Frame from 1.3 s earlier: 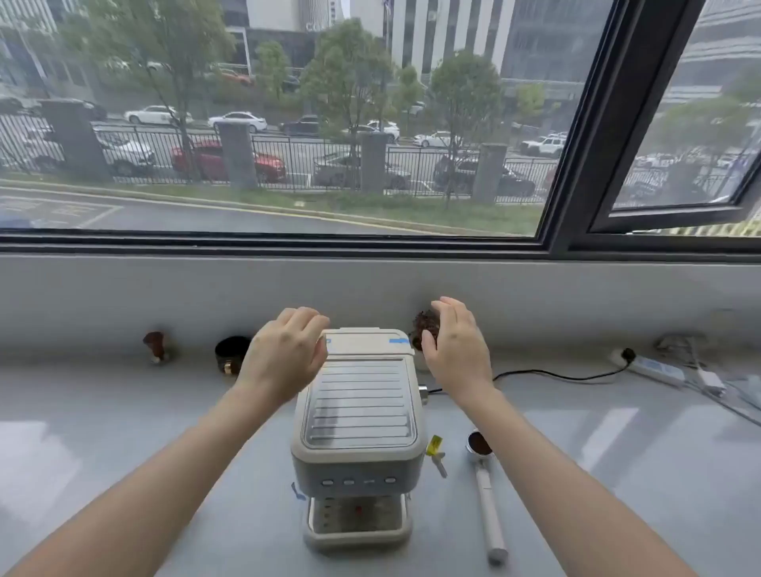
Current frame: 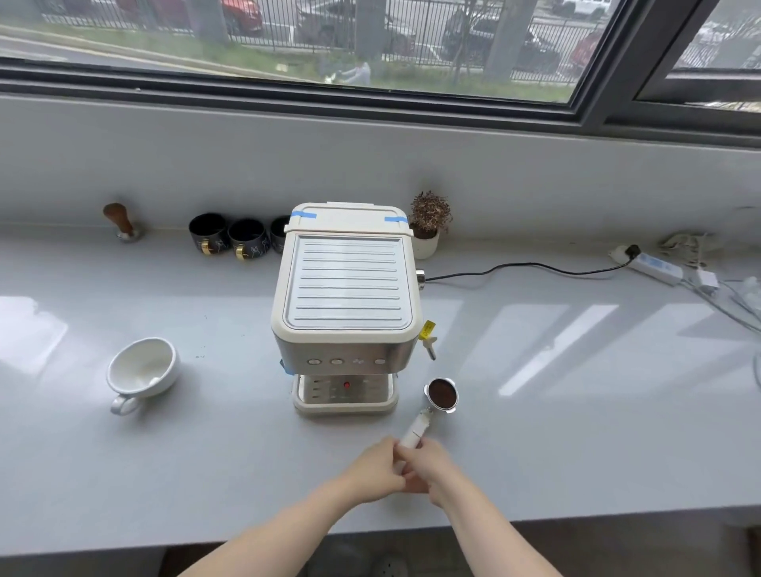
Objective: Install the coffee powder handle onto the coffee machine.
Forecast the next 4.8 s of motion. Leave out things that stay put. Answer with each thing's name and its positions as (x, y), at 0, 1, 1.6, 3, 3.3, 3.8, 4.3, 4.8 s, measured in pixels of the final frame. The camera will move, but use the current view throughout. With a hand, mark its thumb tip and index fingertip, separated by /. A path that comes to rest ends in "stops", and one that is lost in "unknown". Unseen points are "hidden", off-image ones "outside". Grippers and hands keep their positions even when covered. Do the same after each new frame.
portafilter with cream handle: (420, 426) (309, 437) (281, 413) (272, 371) (277, 379) (318, 397) (325, 399) (339, 404)
left hand: (410, 476)/(402, 454) (306, 472)/(303, 474) (280, 438)/(285, 430) (285, 387)/(276, 391) (289, 393)/(283, 400) (326, 417)/(325, 421) (338, 413)/(325, 427) (357, 416)/(352, 428)
right hand: (391, 452)/(395, 456) (437, 356)/(427, 354) (371, 252)/(392, 238) (371, 255)/(392, 232) (371, 255)/(392, 232) (370, 257)/(388, 232) (373, 259)/(381, 237) (374, 260)/(381, 238)

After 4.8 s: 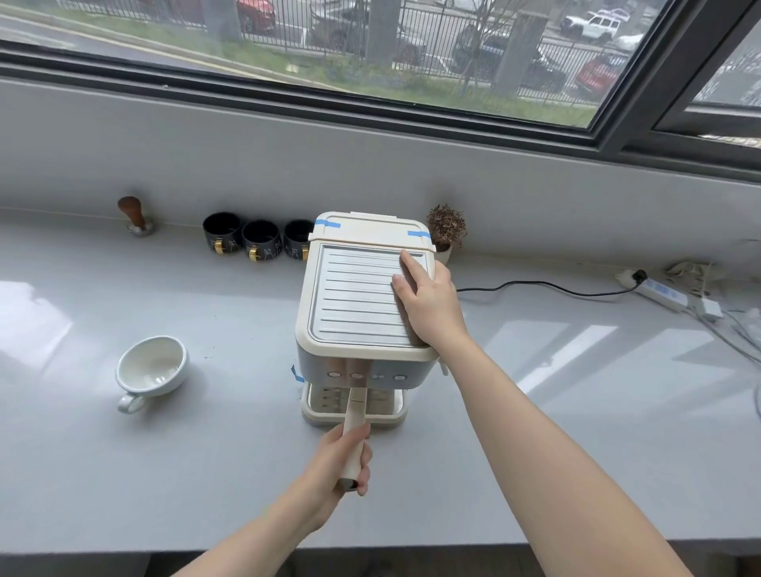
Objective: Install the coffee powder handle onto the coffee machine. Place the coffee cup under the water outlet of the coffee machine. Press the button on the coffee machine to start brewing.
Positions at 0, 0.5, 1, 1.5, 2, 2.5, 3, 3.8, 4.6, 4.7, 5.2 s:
white coffee cup: (152, 368) (152, 368) (152, 368) (149, 366) (153, 366) (299, 387) (362, 393) (353, 401) stops
left hand: (372, 430)/(365, 441) (375, 424)/(368, 443) (372, 423)/(374, 442) (126, 400)/(124, 406) (137, 389)/(154, 394) (265, 403)/(275, 421) (334, 388)/(339, 405) (345, 393)/(324, 320) (340, 381)/(321, 322) stops
right hand: (398, 274)/(404, 251) (401, 273)/(406, 249) (403, 274)/(409, 251) (398, 273)/(405, 252) (397, 272)/(404, 251) (399, 272)/(407, 251) (402, 272)/(409, 250) (382, 360)/(409, 321) (377, 372)/(412, 331) stops

